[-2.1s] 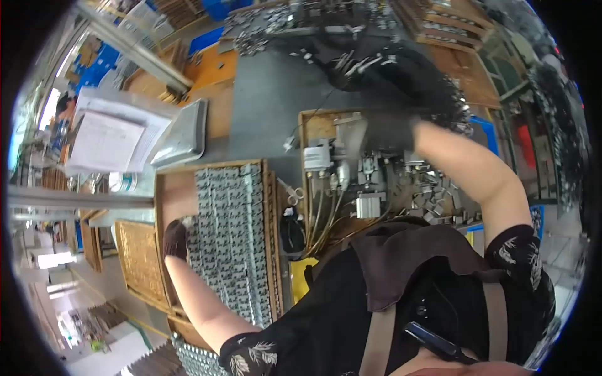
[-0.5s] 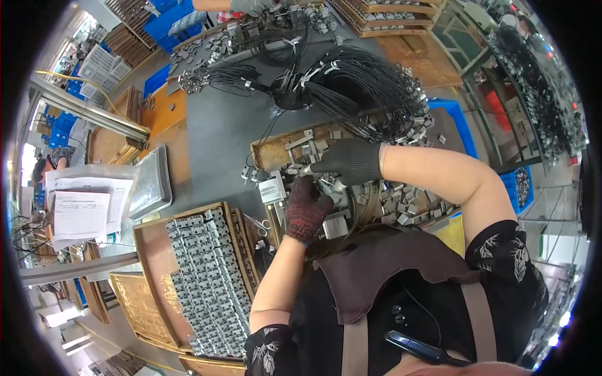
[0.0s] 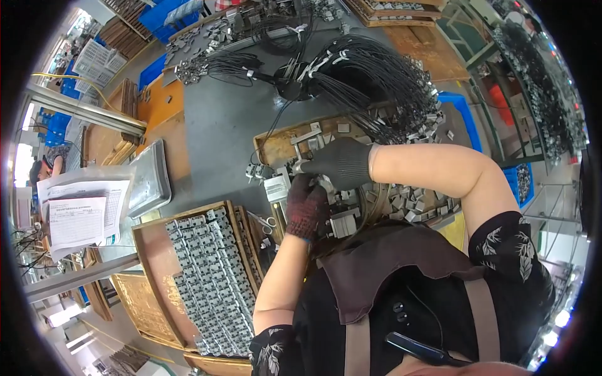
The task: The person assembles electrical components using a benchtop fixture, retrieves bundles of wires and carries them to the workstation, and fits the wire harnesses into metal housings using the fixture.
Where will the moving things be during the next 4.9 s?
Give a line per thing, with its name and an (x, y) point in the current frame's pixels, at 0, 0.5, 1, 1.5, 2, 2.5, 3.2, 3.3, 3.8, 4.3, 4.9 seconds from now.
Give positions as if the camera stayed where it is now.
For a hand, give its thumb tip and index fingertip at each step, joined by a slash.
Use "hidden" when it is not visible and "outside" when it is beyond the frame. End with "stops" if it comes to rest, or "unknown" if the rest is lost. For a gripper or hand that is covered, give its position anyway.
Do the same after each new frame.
small metal housing: hidden hidden hidden hidden (200, 355) (178, 284) (352, 187) (352, 178) hidden hidden hidden
black cable with metal end: hidden hidden hidden hidden (390, 87) (310, 134) hidden hidden hidden hidden hidden
left hand: (320, 187)/(316, 172) (336, 190)/(327, 177) (324, 183)/(317, 166) (332, 185)/(319, 177) (184, 263)/(176, 254) (174, 281)/(178, 278) (352, 188)/(341, 166) (350, 183)/(344, 164) (310, 194)/(300, 178) (337, 207)/(330, 180) (336, 201)/(324, 179)
right hand: (331, 175)/(310, 169) (353, 186)/(337, 177) (345, 176)/(336, 167) (354, 185)/(347, 169) (425, 119)/(418, 104) (319, 160)/(318, 160) (407, 181)/(396, 173) (414, 177)/(404, 169) (333, 167)/(312, 164) (350, 184)/(323, 175) (345, 177)/(315, 172)

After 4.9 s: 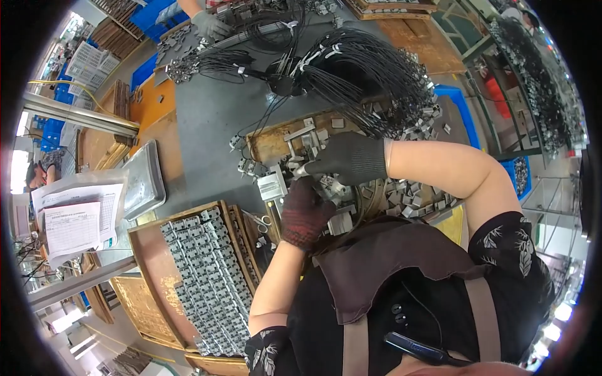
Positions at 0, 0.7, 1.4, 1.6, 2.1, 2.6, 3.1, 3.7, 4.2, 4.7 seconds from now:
small metal housing: hidden hidden hidden hidden hidden (180, 297) (177, 294) (213, 223) (315, 168) hidden
black cable with metal end: hidden hidden hidden hidden hidden (392, 76) (296, 141) hidden hidden hidden
left hand: (331, 199)/(318, 177) (314, 184)/(314, 173) (326, 180)/(313, 165) (319, 174)/(312, 163) (339, 205)/(313, 173) (160, 283)/(145, 276) (178, 293)/(177, 286) (198, 235)/(195, 204) (319, 171)/(320, 155) (331, 198)/(312, 172)
right hand: (339, 175)/(309, 170) (338, 170)/(326, 152) (339, 176)/(321, 169) (339, 171)/(326, 161) (391, 169)/(383, 141) (425, 94)/(415, 86) (309, 169)/(311, 143) (369, 206)/(361, 189) (409, 175)/(405, 168) (343, 178)/(309, 164)

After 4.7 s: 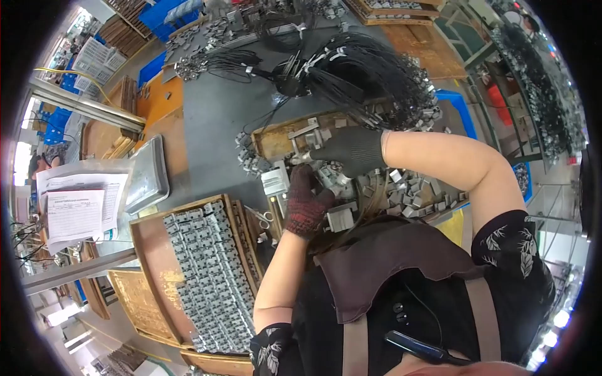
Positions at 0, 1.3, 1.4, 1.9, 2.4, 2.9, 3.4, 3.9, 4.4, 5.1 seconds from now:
small metal housing: hidden hidden hidden hidden hidden (182, 306) (181, 295) (165, 273) (348, 172) hidden
left hand: (334, 192)/(315, 167) (315, 174)/(312, 163) (319, 176)/(319, 164) (324, 184)/(311, 166) (324, 173)/(315, 160) (272, 216)/(257, 199) (180, 292)/(177, 284) (171, 267)/(158, 255) (353, 184)/(346, 160) (335, 189)/(320, 169)
right hand: (346, 173)/(313, 158) (327, 157)/(311, 146) (342, 166)/(326, 155) (342, 176)/(330, 170) (343, 170)/(336, 159) (394, 132)/(391, 117) (358, 69)/(338, 53) (361, 181)/(355, 174) (405, 161)/(398, 157) (345, 163)/(318, 157)

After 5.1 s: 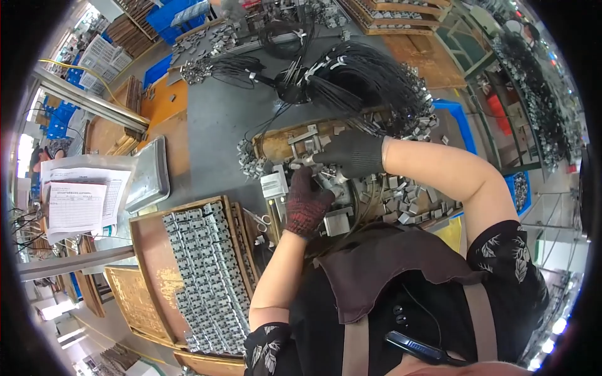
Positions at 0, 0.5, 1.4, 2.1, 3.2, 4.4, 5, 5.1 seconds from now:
small metal housing: hidden hidden hidden hidden (182, 296) (336, 178) hidden hidden
left hand: (331, 193)/(317, 174) (322, 187)/(310, 169) (325, 191)/(312, 176) (325, 180)/(316, 168) (177, 297)/(178, 291) (333, 183)/(325, 163) (281, 183)/(267, 171) (313, 195)/(300, 178)
right hand: (342, 168)/(315, 162) (326, 169)/(304, 161) (344, 181)/(330, 173) (339, 177)/(334, 167) (381, 63)/(363, 63) (408, 174)/(407, 166) (315, 158)/(301, 153) (324, 168)/(305, 162)

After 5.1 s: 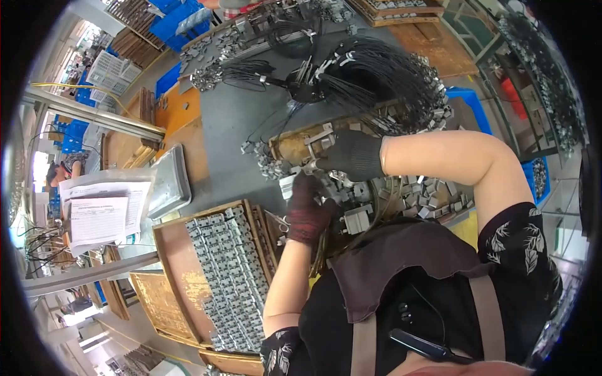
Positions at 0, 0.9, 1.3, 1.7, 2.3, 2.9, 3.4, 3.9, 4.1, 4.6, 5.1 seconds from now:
small metal housing: hidden hidden hidden hidden hidden (209, 321) (206, 310) (180, 306) (177, 296) (355, 177) hidden
left hand: (331, 196)/(317, 180) (333, 171)/(332, 161) (348, 181)/(346, 171) (340, 188)/(331, 170) (342, 179)/(336, 165) (277, 231)/(268, 216) (209, 309)/(201, 301) (190, 300)/(179, 296) (197, 279)/(177, 264) (360, 183)/(347, 163) (273, 172)/(252, 151)
right hand: (341, 169)/(321, 163) (337, 172)/(319, 164) (360, 185)/(345, 173) (358, 179)/(347, 174) (357, 174)/(352, 164) (398, 148)/(391, 134) (400, 97)/(391, 86) (334, 191)/(336, 179) (354, 194)/(355, 178) (424, 147)/(411, 135) (352, 168)/(330, 159)

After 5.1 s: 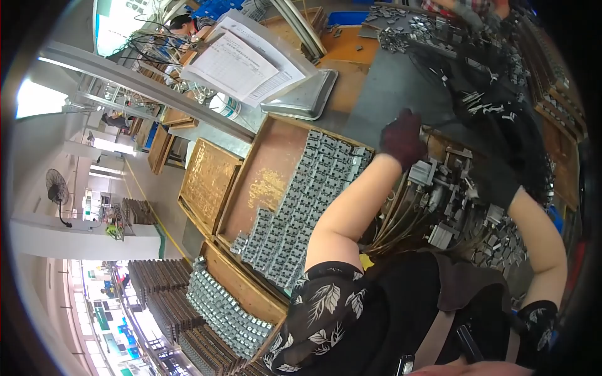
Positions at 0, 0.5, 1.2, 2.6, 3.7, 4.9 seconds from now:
left hand: (428, 149)/(423, 122) (465, 214)/(465, 186) (460, 211)/(457, 187) (455, 189)/(459, 179) (450, 196)/(451, 183) (306, 127)/(299, 130)
right hand: (479, 193)/(471, 174) (482, 208)/(471, 182) (470, 201)/(459, 173) (469, 187)/(458, 168) (468, 201)/(464, 193) (501, 176)/(490, 165)

